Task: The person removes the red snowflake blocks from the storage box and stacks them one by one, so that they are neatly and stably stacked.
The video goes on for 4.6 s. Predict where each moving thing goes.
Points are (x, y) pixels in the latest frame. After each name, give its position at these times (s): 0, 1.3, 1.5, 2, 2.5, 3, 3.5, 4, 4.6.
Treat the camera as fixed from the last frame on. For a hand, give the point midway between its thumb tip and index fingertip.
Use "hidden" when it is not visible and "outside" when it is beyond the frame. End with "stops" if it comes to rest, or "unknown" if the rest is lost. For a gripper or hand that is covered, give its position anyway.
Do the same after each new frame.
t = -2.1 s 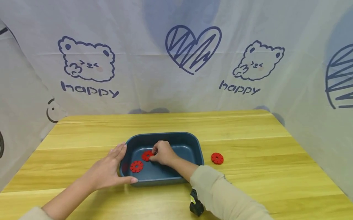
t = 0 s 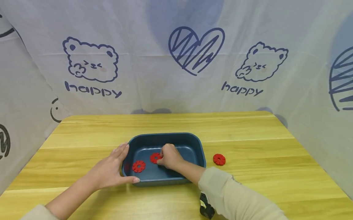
red snowflake block: (156, 159) (162, 154) (163, 157) (169, 148) (179, 144) (193, 144) (205, 145) (213, 148) (219, 156)
right hand: (161, 157) (165, 154) (166, 156) (171, 148) (182, 146) (195, 146) (207, 147) (214, 150) (220, 157)

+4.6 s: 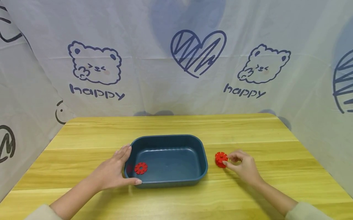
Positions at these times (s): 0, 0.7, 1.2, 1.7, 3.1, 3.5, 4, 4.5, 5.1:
right hand: (222, 159) (221, 162) (221, 163) (221, 163) (224, 152) (217, 143) (203, 141) (192, 141) (174, 147)

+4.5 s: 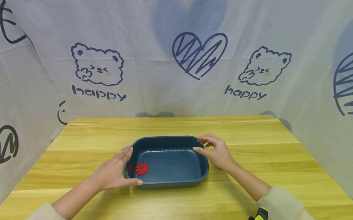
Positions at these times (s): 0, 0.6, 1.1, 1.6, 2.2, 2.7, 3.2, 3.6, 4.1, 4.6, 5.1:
red snowflake block: (142, 169) (142, 169) (142, 169) (142, 169) (142, 169) (142, 169) (142, 169) (144, 169) (148, 171) (155, 169) (156, 167)
right hand: (193, 142) (175, 148) (164, 150) (151, 155) (147, 160) (147, 165) (147, 166) (148, 166) (152, 167) (159, 167) (160, 165)

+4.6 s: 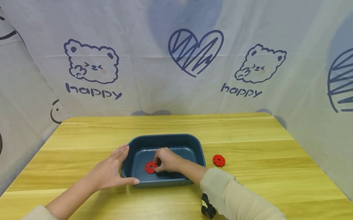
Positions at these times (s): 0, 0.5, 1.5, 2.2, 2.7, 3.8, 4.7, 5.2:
red snowflake block: (151, 167) (153, 166) (153, 165) (154, 166) (158, 163) (167, 152) (183, 150) (194, 150)
right hand: (155, 165) (156, 164) (158, 162) (158, 162) (161, 160) (170, 151) (186, 151) (195, 150)

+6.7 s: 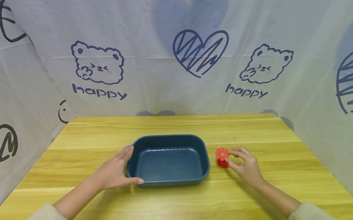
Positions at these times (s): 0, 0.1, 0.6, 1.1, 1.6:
red snowflake block: (222, 154) (223, 155) (223, 159) stops

